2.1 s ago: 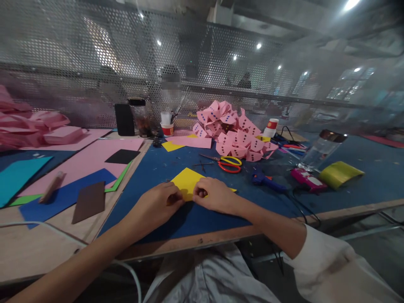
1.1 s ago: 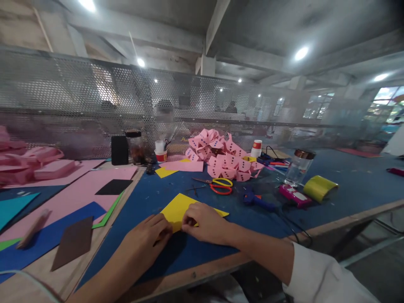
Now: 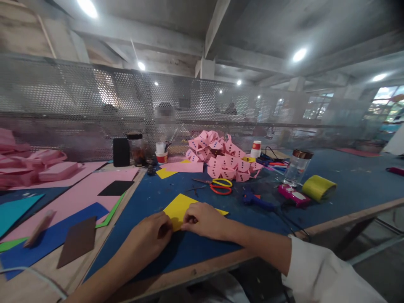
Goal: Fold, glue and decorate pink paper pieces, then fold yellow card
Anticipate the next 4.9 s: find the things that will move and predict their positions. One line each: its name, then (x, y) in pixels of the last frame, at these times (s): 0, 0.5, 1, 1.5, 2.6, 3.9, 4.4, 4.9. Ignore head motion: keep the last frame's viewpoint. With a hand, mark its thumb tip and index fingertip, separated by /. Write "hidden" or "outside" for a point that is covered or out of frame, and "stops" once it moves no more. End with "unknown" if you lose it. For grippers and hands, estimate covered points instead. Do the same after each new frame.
left hand: (168, 227)/(169, 233) (170, 227)/(170, 233) (170, 227)/(170, 234) (170, 227)/(169, 233) (163, 233)/(167, 237) (158, 234)/(161, 238) stops
right hand: (182, 229)/(186, 225) (204, 222)/(205, 220) (215, 215)/(217, 215) (218, 214)/(220, 214) (180, 228)/(181, 226) (173, 231)/(176, 228) (180, 228)/(183, 226) (207, 218)/(209, 217)

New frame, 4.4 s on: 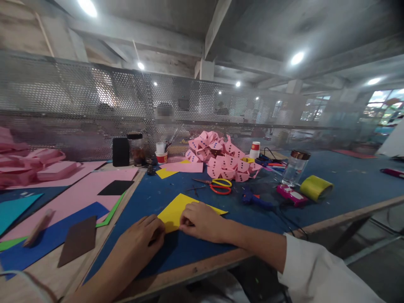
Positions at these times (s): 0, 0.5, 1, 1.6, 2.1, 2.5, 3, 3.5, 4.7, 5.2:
left hand: (159, 232)/(162, 236) (161, 231)/(162, 236) (156, 234)/(157, 238) (148, 237)/(149, 241) (143, 240)/(144, 243) (171, 229)/(169, 230) (173, 225)/(170, 231) (171, 227)/(173, 229) (178, 224)/(173, 227) (178, 223)/(172, 228)
right hand: (181, 227)/(184, 225) (208, 218)/(209, 216) (214, 214)/(215, 214) (219, 212)/(219, 213) (219, 212)/(219, 213) (218, 212)/(218, 213) (215, 190)/(214, 191) (188, 226)/(186, 225) (203, 220)/(203, 218) (208, 216)/(207, 216)

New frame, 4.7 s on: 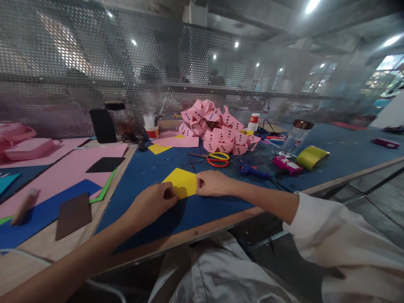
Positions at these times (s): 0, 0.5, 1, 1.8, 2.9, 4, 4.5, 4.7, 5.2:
left hand: (176, 196)/(171, 199) (176, 195)/(171, 200) (177, 196)/(172, 200) (176, 196)/(171, 200) (176, 196)/(172, 199) (172, 198)/(169, 200) (168, 201)/(166, 202) (168, 201)/(164, 203) (162, 203)/(159, 204)
right hand: (201, 192)/(201, 189) (206, 188)/(205, 187) (214, 188)/(211, 187) (220, 185)/(217, 184) (216, 177)/(211, 176) (180, 196)/(186, 193) stops

